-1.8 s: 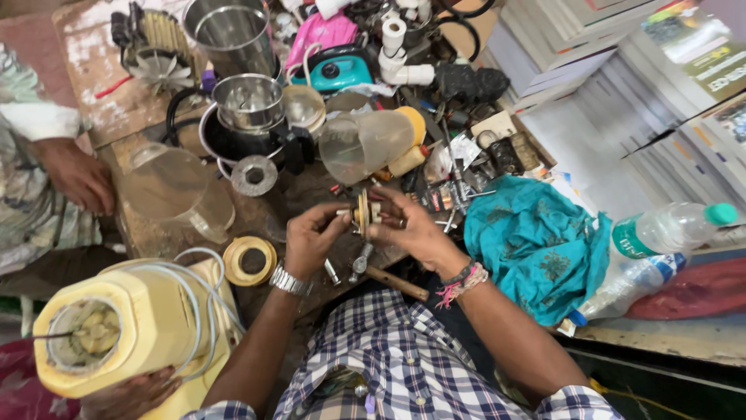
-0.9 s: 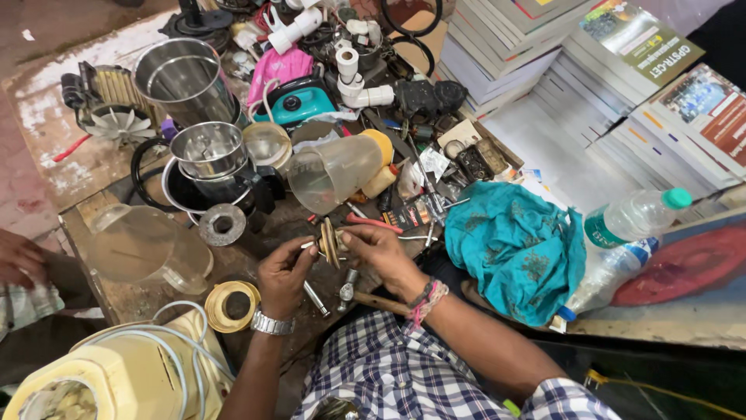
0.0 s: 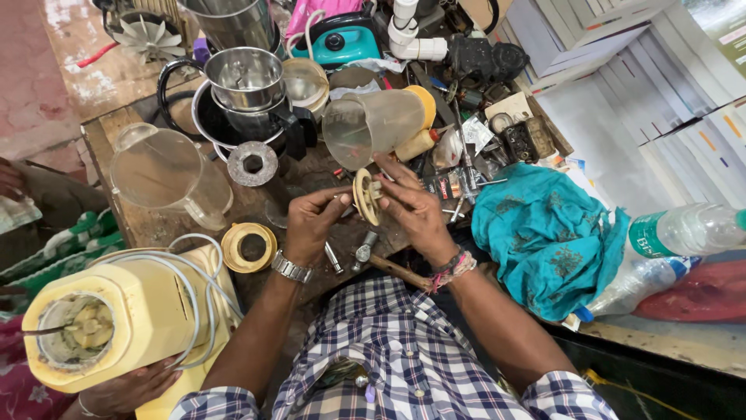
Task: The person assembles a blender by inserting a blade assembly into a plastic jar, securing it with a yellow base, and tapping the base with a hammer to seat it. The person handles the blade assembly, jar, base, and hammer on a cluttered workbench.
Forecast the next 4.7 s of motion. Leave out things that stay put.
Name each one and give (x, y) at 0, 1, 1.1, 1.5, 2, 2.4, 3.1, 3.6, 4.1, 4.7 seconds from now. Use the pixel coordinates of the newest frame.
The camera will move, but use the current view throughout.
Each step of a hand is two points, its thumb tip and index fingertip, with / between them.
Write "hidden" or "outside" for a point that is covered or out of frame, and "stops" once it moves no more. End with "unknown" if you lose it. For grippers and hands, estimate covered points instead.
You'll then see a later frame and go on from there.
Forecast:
round blender blade assembly: (366, 196) (367, 209) (372, 212) (393, 209) (410, 202) (398, 193) (365, 194) (339, 221) (332, 236) (352, 213)
yellow screw-on jar base: (248, 247) (248, 247) (248, 247) (259, 243) (327, 231) (363, 203) (358, 193) (337, 221) (332, 235) (351, 214)
clear plastic blender jar with handle: (169, 175) (169, 175) (169, 175) (169, 175) (169, 175) (169, 175) (169, 175) (169, 175) (183, 197) (422, 180)
left hand: (343, 197)/(351, 187) (353, 211)/(352, 199) (360, 222)/(356, 200) (285, 269)/(256, 216) (333, 260)/(325, 209) (371, 232)/(347, 178) (360, 213)/(313, 162) (305, 214)/(330, 200) (302, 242)/(327, 234) (328, 199)/(353, 187)
right hand: (380, 201)/(373, 175) (388, 226)/(388, 188) (375, 233)/(385, 187) (406, 211)/(396, 189) (422, 209)/(422, 186) (404, 198)/(413, 176) (379, 212)/(376, 188) (343, 226)/(331, 211) (214, 233)/(205, 217) (475, 246)/(443, 239)

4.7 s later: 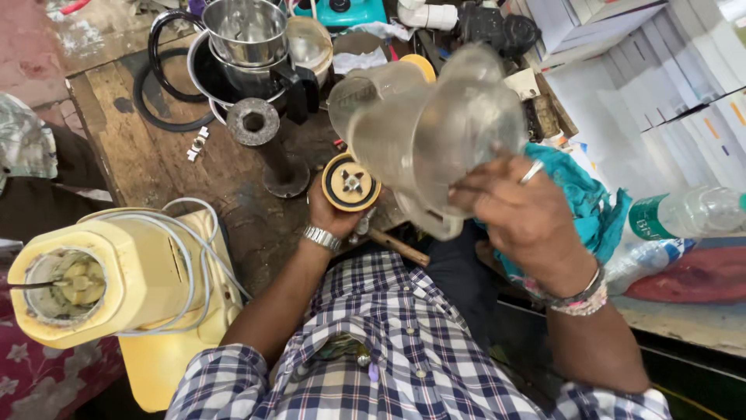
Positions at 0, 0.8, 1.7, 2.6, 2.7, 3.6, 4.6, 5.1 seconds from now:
round blender blade assembly: (351, 183) (360, 183) (359, 180) (364, 175) (357, 177) (368, 173) (351, 175) (372, 157)
yellow screw-on jar base: (351, 183) (349, 180) (355, 181) (353, 175) (352, 176) (349, 165) (348, 169) (353, 141)
clear plastic blender jar with handle: (434, 140) (392, 202) (387, 188) (401, 172) (388, 182) (395, 180) (371, 198) (405, 183)
left hand: (327, 168)/(354, 157) (336, 159)/(358, 158) (333, 159)/(357, 157) (331, 158)/(357, 152) (331, 151)/(354, 148) (330, 148)/(356, 141) (331, 151)/(359, 148) (322, 140)/(356, 132)
right hand: (483, 211)/(451, 202) (437, 247)/(425, 234) (455, 228)/(442, 210) (410, 255)/(387, 209) (451, 214)/(430, 196) (406, 265)/(404, 214) (408, 242)/(423, 243) (396, 242)/(405, 239)

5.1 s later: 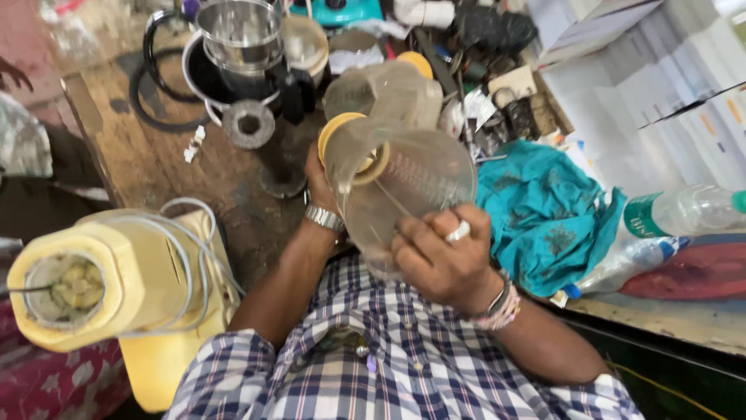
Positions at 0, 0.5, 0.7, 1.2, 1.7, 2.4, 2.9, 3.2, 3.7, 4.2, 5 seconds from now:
yellow screw-on jar base: (349, 142) (362, 137) (364, 138) (409, 263) (359, 159) (363, 164) (364, 165) (370, 160) (370, 161) (371, 163) (370, 167)
clear plastic blender jar with handle: (399, 187) (394, 196) (397, 197) (431, 179) (335, 50) (328, 55) (333, 57) (336, 53) (335, 53) (342, 58) (406, 176)
wooden-handled hammer: hidden hidden hidden hidden (382, 237) (461, 216) (440, 188) (436, 186) (479, 214) (442, 185) hidden
left hand: (318, 141)/(351, 132) (390, 156)/(384, 134) (366, 142)/(377, 129) (409, 254)/(377, 146) (309, 110)/(349, 90) (334, 133)/(320, 71) (344, 134)/(330, 73) (350, 129)/(323, 66) (347, 123)/(336, 76) (356, 132)/(327, 76) (394, 199)/(363, 132)
right hand: (390, 244)/(399, 242) (389, 254)/(387, 246) (387, 259)/(385, 251) (416, 152)/(453, 150) (394, 249)/(395, 222) (439, 228)/(460, 202) (433, 217)/(460, 186) (437, 218)/(459, 185) (450, 217)/(472, 189) (437, 208)/(461, 178) (420, 231)/(446, 173)

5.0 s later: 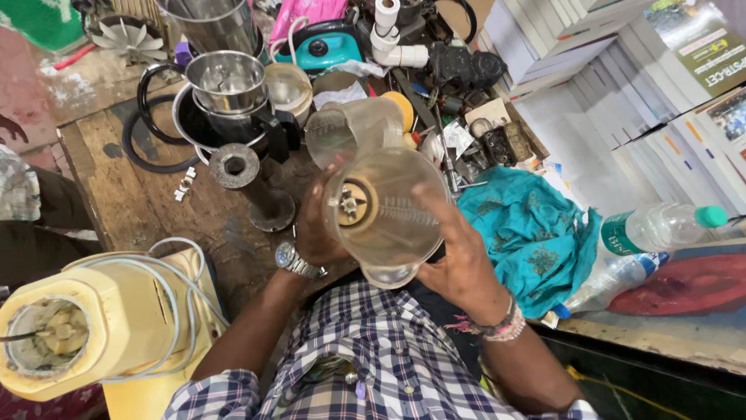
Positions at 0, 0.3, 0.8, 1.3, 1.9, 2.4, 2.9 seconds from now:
round blender blade assembly: (351, 204) (365, 194) (371, 195) (364, 190) (360, 188) (350, 188) hidden
yellow screw-on jar base: (350, 203) (354, 179) (357, 167) (355, 164) (351, 163) (335, 162) (428, 44)
clear plastic blender jar with handle: (385, 210) (385, 223) (390, 226) (386, 223) (381, 223) (370, 222) (498, 35)
left hand: (376, 231)/(341, 170) (322, 220)/(317, 165) (331, 157)/(365, 152) (329, 155)/(367, 153) (352, 162)/(364, 149) (324, 152)/(364, 145) (341, 218)/(348, 243)
right hand: (401, 262)/(420, 206) (389, 274)/(423, 259) (387, 284)/(419, 265) (381, 288)/(414, 268) (377, 287)/(412, 270) (379, 284)/(413, 262) (513, 46)/(526, 53)

